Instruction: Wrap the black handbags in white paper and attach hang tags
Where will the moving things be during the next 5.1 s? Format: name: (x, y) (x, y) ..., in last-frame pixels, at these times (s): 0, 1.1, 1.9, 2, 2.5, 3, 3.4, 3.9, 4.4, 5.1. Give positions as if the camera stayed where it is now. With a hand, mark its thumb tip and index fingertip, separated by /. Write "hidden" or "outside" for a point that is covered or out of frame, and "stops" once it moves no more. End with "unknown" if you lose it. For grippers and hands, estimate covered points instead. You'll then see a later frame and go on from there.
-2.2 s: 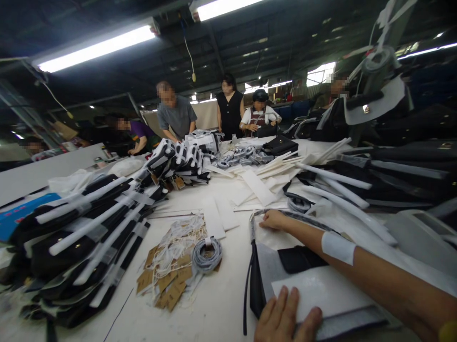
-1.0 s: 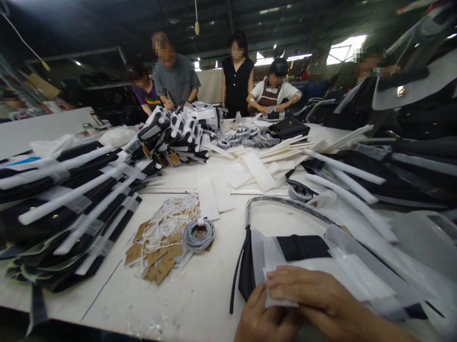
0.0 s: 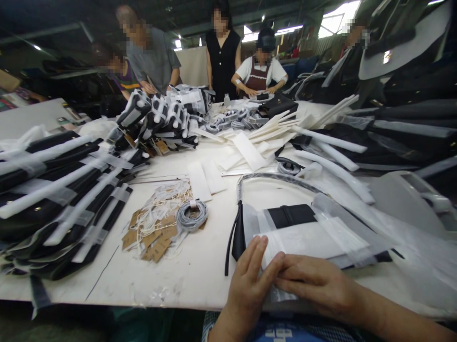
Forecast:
translucent wrapping paper strip: (280, 285) (283, 273) (280, 294) (283, 296) (290, 317) (290, 319) (289, 320) (292, 331) (291, 335) (281, 250)
left hand: (267, 269)/(278, 255) (270, 265)/(282, 251) (264, 259)/(278, 245) (264, 259)/(278, 244) (267, 261)/(278, 245) (260, 270)/(277, 244) (265, 278)/(279, 246) (275, 267)/(279, 248) (267, 262)/(278, 249) (270, 263)/(275, 251)
right hand: (291, 292)/(275, 290) (310, 272)/(296, 254) outside/(282, 336) outside outside/(286, 321) unknown

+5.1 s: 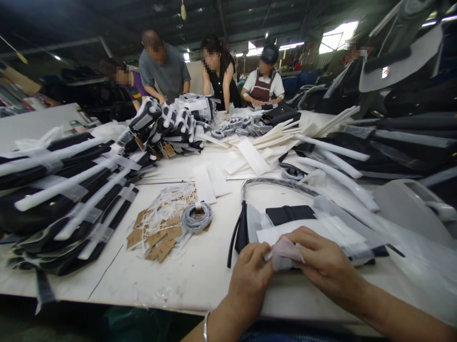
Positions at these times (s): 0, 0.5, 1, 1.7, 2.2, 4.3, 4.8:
translucent wrapping paper strip: (286, 252) (282, 243) (275, 238) (273, 236) stops
left hand: (275, 265)/(279, 253) (273, 259)/(276, 257) (263, 258)/(269, 245) (264, 253)/(272, 243) (264, 254)/(274, 244) unknown
right hand: (296, 251)/(278, 255) (280, 239)/(277, 244) (269, 228)/(262, 214) (270, 228)/(259, 209) (267, 224)/(260, 201) outside outside

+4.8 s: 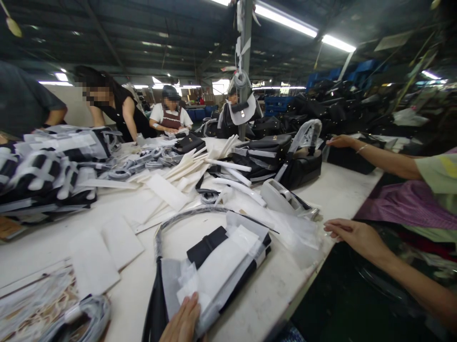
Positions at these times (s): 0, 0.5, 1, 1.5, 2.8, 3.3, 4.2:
right hand: (327, 227)/(325, 227) (238, 285)/(239, 291) (197, 286)/(195, 287) (194, 281)/(191, 277) (182, 276)/(182, 263) (175, 271)/(170, 256) (179, 255)/(178, 250)

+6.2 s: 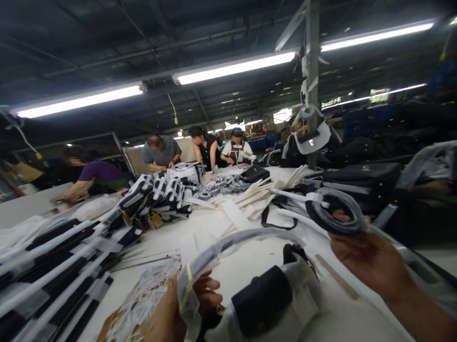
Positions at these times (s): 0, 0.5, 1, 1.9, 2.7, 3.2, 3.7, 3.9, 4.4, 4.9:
black handbag with white padding: (264, 299) outside outside outside outside outside outside outside (292, 336) (286, 334)
coiled strap in plastic wrap: (337, 211) (293, 240) (236, 278) (235, 282) (236, 273) (237, 279) (242, 294) (255, 287) (258, 276) (258, 271)
short paper band: (336, 276) (336, 276) (336, 276) (336, 276) (336, 276) (336, 276) (336, 276) (336, 276) (329, 268) (327, 260)
left hand: (174, 272)/(206, 278) (214, 258)/(239, 278) (222, 291)/(227, 268) (209, 263)/(215, 269) (228, 284)/(220, 278) (225, 282)/(224, 284) (230, 286)/(232, 266) (254, 278)/(245, 255) (256, 265)/(240, 255) (250, 264)/(244, 259)

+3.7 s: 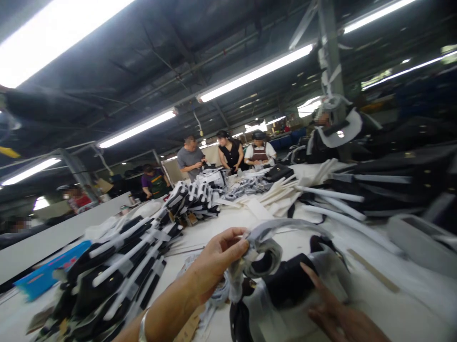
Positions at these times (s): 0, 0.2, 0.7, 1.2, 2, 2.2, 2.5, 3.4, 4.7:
black handbag with white padding: (289, 290) (286, 285) (299, 279) (295, 279) (295, 300) (294, 303) (291, 306) (286, 307) (294, 312)
coiled strap in plastic wrap: (263, 258) (277, 254) (278, 245) (277, 243) (283, 231) (282, 232) (280, 233) (274, 236) (285, 230)
short paper band: (373, 270) (373, 270) (362, 262) (345, 243) (291, 257) (293, 259) (292, 257) (286, 258) (273, 246)
left hand: (250, 241)/(253, 237) (267, 238)/(262, 230) (268, 231)/(259, 230) (265, 231)/(262, 233) (273, 236)/(266, 235) (272, 237)/(264, 235) (273, 239)/(263, 234) (267, 238)/(264, 244) (271, 254)/(274, 235)
right hand: (308, 307)/(303, 268) (300, 286)/(293, 253) (371, 271)/(373, 271) (340, 239)/(345, 255) (273, 248)/(275, 258) (276, 248)/(274, 256) (280, 235)/(268, 245) (300, 243)/(284, 244) (274, 246)/(270, 247)

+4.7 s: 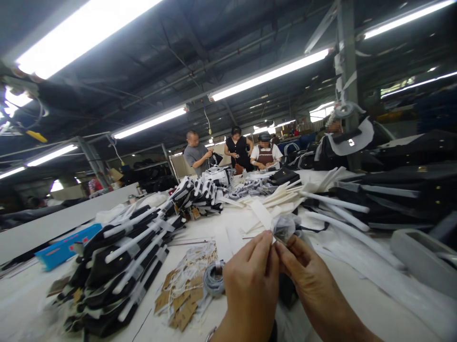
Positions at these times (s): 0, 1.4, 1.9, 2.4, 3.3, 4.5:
black handbag with white padding: (287, 299) (293, 271) (296, 270) (297, 272) (288, 293) (292, 294)
coiled strap in plastic wrap: (286, 228) (277, 228) (276, 227) (276, 228) (285, 231) (291, 234)
short paper band: (273, 239) (269, 241) (269, 240) (269, 241) (281, 243) (285, 248)
left hand: (271, 248)/(275, 232) (277, 238)/(267, 234) (277, 237)/(266, 230) (274, 239)/(263, 232) (282, 252)/(278, 241) (290, 254)/(277, 243)
right hand: (275, 241)/(271, 242) outside outside unknown

